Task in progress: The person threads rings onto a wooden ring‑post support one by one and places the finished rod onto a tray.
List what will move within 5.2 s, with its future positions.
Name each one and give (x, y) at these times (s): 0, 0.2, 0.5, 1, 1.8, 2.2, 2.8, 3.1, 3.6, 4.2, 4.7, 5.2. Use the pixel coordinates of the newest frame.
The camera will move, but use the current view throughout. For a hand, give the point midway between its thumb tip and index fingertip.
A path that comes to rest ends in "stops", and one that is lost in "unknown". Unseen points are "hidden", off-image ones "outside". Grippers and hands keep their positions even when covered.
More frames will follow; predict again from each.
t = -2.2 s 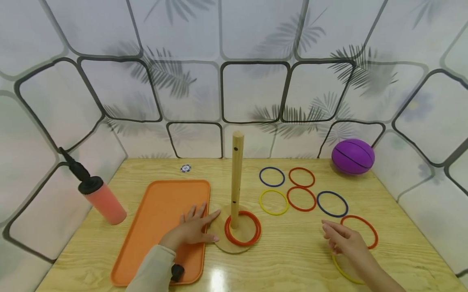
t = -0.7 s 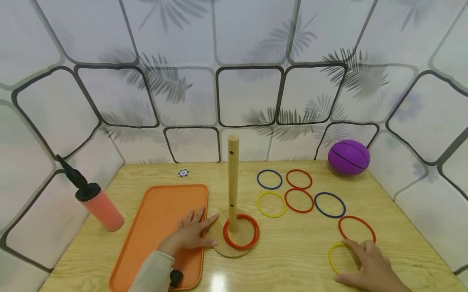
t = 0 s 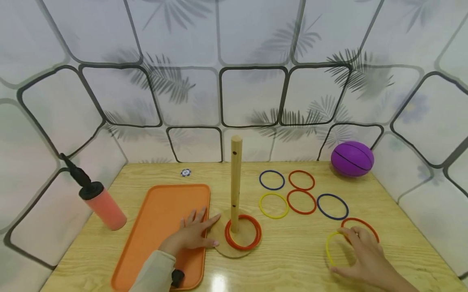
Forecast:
yellow plastic ring: (345, 252) (342, 244) (335, 233) (323, 212) (301, 187) (293, 163) (269, 142) (257, 138) (247, 157) (244, 185) (241, 208) (244, 224)
right hand: (333, 249) (330, 241) (322, 228) (312, 207) (293, 185) (284, 165) (261, 142) (249, 138) (241, 156) (238, 184) (235, 205) (236, 219)

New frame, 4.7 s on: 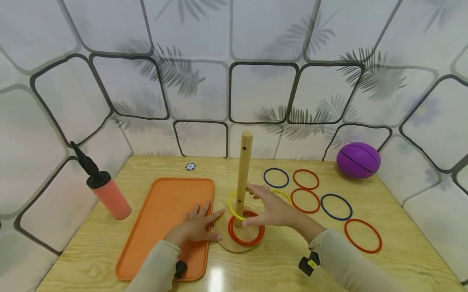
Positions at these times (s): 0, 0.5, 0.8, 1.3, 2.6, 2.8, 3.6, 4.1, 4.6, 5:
yellow plastic ring: (247, 204) (248, 220) (249, 227) stops
right hand: (241, 201) (241, 215) (241, 222) (242, 225) (290, 220) (303, 221) (348, 224) (364, 233) stops

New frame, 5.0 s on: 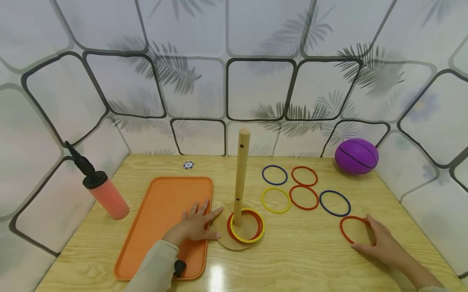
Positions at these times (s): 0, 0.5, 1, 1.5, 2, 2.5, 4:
red plastic ring: (358, 232) (352, 222) (346, 210) (337, 198) (326, 183) (303, 156) (256, 151)
right hand: (359, 228) (353, 218) (345, 206) (336, 195) (326, 182) (303, 154) (260, 148)

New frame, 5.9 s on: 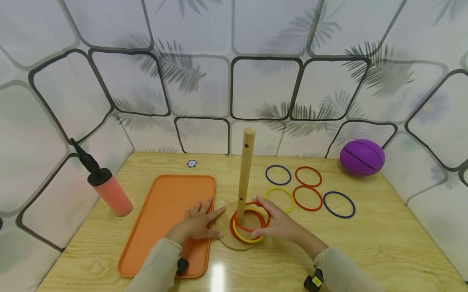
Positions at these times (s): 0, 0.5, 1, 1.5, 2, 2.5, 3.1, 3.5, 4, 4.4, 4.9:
blue plastic ring: (339, 204) (339, 204) (339, 204) (339, 204) (339, 204) (339, 204) (340, 205) (344, 211) (345, 214) (348, 215) (349, 204)
right hand: (254, 212) (253, 218) (272, 214) (312, 203) (341, 198) (354, 194) (352, 198) (352, 199) (352, 202) (357, 206) (359, 196)

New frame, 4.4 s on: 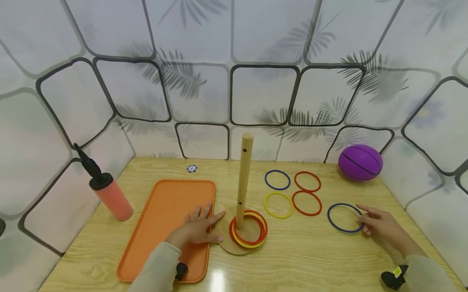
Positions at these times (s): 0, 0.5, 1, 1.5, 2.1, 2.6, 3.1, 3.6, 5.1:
blue plastic ring: (346, 218) (346, 207) (337, 192) (327, 176) (320, 173) (313, 167) (301, 144) (277, 136) (256, 174)
right hand: (356, 210) (357, 200) (349, 185) (342, 169) (335, 163) (328, 155) (317, 134) (293, 125) (272, 164)

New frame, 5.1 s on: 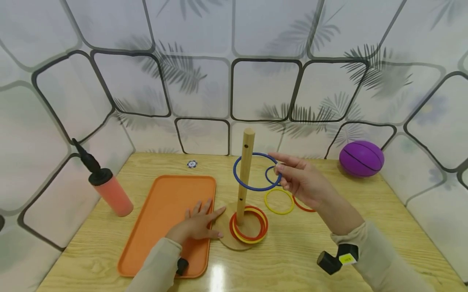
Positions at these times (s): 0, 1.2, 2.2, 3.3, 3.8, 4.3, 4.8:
blue plastic ring: (257, 171) (254, 207) (251, 220) stops
right hand: (273, 161) (265, 197) (271, 212) (310, 207) stops

